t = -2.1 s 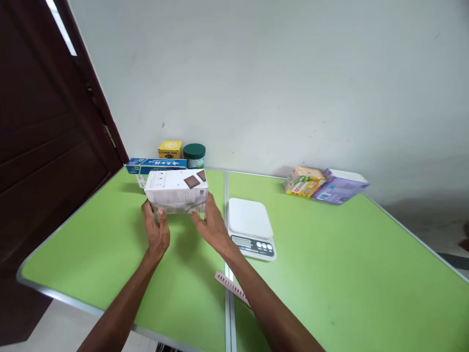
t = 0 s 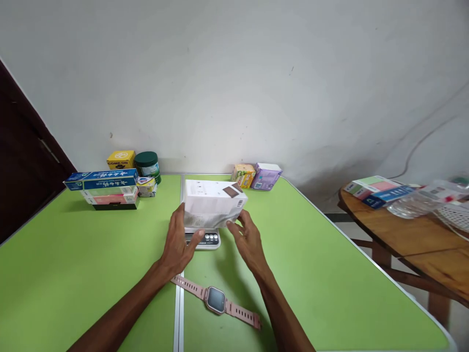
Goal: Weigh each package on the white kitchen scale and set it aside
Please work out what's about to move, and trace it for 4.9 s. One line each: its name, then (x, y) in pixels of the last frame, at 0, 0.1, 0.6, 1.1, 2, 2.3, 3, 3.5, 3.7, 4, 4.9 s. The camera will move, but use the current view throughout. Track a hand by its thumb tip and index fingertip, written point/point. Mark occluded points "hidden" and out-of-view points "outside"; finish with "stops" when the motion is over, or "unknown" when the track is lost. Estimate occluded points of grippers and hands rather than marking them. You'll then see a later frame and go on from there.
large white box with brown picture: (213, 203) (232, 201) (270, 191) (266, 182) stops
blue toothpaste box: (101, 180) (101, 180) (101, 180) (101, 180) (101, 180) (109, 177) (193, 203) (201, 213) (201, 213) (201, 213) (259, 213)
left hand: (202, 229)/(189, 203) (224, 227)/(206, 199) (272, 217)/(248, 193) (271, 206)/(246, 181) (82, 189)/(65, 186) (75, 181)/(73, 180) (166, 221)/(159, 202) (160, 218)/(161, 208) (158, 216)/(160, 209) (160, 217)/(160, 208) (244, 232)/(222, 202)
right hand: (228, 220)/(230, 209) (244, 217)/(248, 208) (277, 205)/(284, 201) (270, 197)/(276, 199) (138, 184)/(145, 174) unknown

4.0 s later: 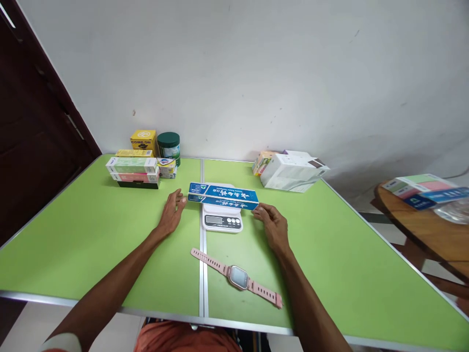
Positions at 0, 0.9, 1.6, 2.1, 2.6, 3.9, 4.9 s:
blue toothpaste box: (223, 197) (285, 201) (299, 196) stops
light green toothpaste box: (132, 164) (132, 164) (132, 164) (132, 164) (135, 166) (181, 175) (224, 199)
left hand: (184, 198)/(182, 189) (274, 218)/(248, 187) (291, 219)/(268, 189) (150, 179)/(123, 171) (112, 163)/(119, 165) (161, 197)/(152, 176) (194, 208)/(187, 193)
right hand: (258, 206)/(257, 205) (323, 207)/(314, 202) (334, 200)/(341, 199) unknown

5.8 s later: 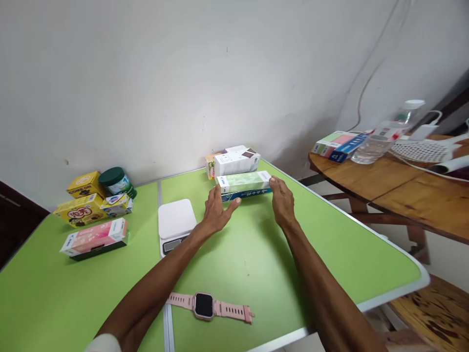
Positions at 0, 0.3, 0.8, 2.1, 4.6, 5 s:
pink toothpaste box: (95, 238) (95, 238) (95, 238) (178, 216) (244, 176) (244, 176)
left hand: (238, 198)/(224, 183) (238, 196)/(222, 182) (116, 233)/(87, 222) (151, 243)/(150, 226) (76, 250)/(60, 253) (71, 249)/(78, 245)
right hand: (272, 177)/(266, 176) (261, 176)/(265, 172) (183, 211)/(183, 200) (191, 218)/(194, 207) (107, 251)/(122, 232) unknown

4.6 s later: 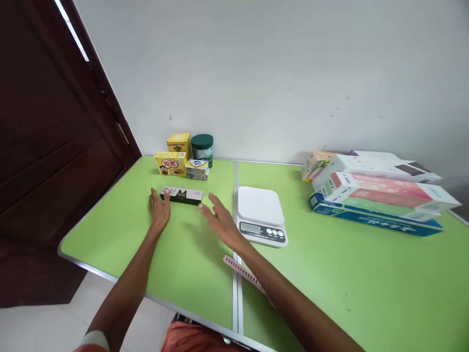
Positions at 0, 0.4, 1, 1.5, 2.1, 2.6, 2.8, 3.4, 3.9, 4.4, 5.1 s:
black and white R&O box: (182, 196) (181, 197) (261, 198) (260, 202) (273, 198) (397, 173) (398, 175) (400, 180) stops
yellow and white soap boxes: (197, 169) (197, 169) (197, 169) (197, 169) (197, 169) (197, 169) (197, 169) (197, 169) (198, 170) (196, 177) (195, 197)
left hand: (167, 189)/(153, 186) (167, 187)/(165, 186) (240, 208)/(226, 189) (215, 199)/(205, 188) (254, 221)/(243, 196) (401, 196)/(358, 165) (409, 201)/(362, 168) (213, 181)/(198, 171) (196, 177)/(188, 171) (190, 178)/(188, 177) (192, 206)/(188, 191)

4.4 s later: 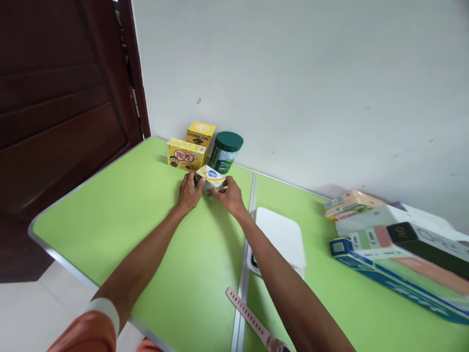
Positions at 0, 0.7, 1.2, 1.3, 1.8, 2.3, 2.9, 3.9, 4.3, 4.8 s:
yellow and white soap boxes: (210, 179) (206, 204) (227, 207) (250, 211) (297, 235) (296, 236) (296, 236) (296, 236) (296, 236) (281, 225)
pink smartwatch: (275, 345) (275, 345) (275, 345) (275, 345) (275, 345) (275, 345) (275, 345) (255, 311) (253, 302) (253, 302)
left hand: (203, 178)/(200, 176) (200, 214)/(198, 193) (217, 221)/(216, 196) (236, 224)/(234, 198) (282, 243)/(276, 218) (244, 215)/(234, 206) (242, 220)/(236, 210) (263, 333)/(259, 315) (269, 290)/(268, 262) (270, 235)/(270, 212)
right hand: (209, 189)/(221, 185) (211, 221)/(218, 207) (233, 227)/(241, 214) (254, 231)/(262, 219) (298, 249)/(300, 235) (338, 266)/(326, 263) (329, 263)/(323, 259) (332, 246)/(321, 241) (322, 247)/(320, 225) (296, 251)/(303, 218)

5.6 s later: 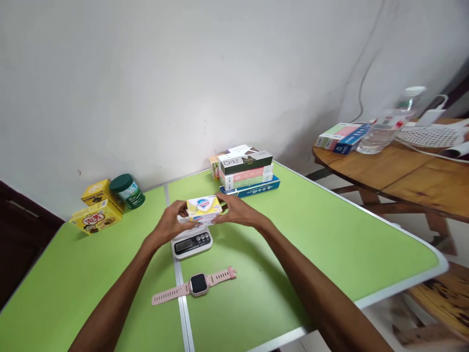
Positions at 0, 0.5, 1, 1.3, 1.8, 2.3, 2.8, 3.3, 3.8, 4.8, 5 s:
yellow and white soap boxes: (204, 209) (274, 199) (282, 194) stops
yellow snack box with red lettering: (96, 218) (96, 218) (96, 218) (96, 218) (96, 218) (113, 216) (128, 216) (183, 215) (183, 215) (250, 200) (247, 198)
left hand: (200, 225)/(194, 210) (273, 212)/(263, 198) (270, 213)/(256, 194) (170, 222)/(164, 213) (101, 224)/(77, 232) (109, 229)/(100, 226) (129, 245)/(109, 230) (178, 252)/(160, 226) (166, 245)/(149, 227) (234, 214)/(228, 207) (234, 212)/(229, 205)
right hand: (212, 223)/(211, 208) (286, 207)/(279, 194) (293, 206)/(300, 196) (244, 217)/(244, 210) (128, 254)/(127, 243) unknown

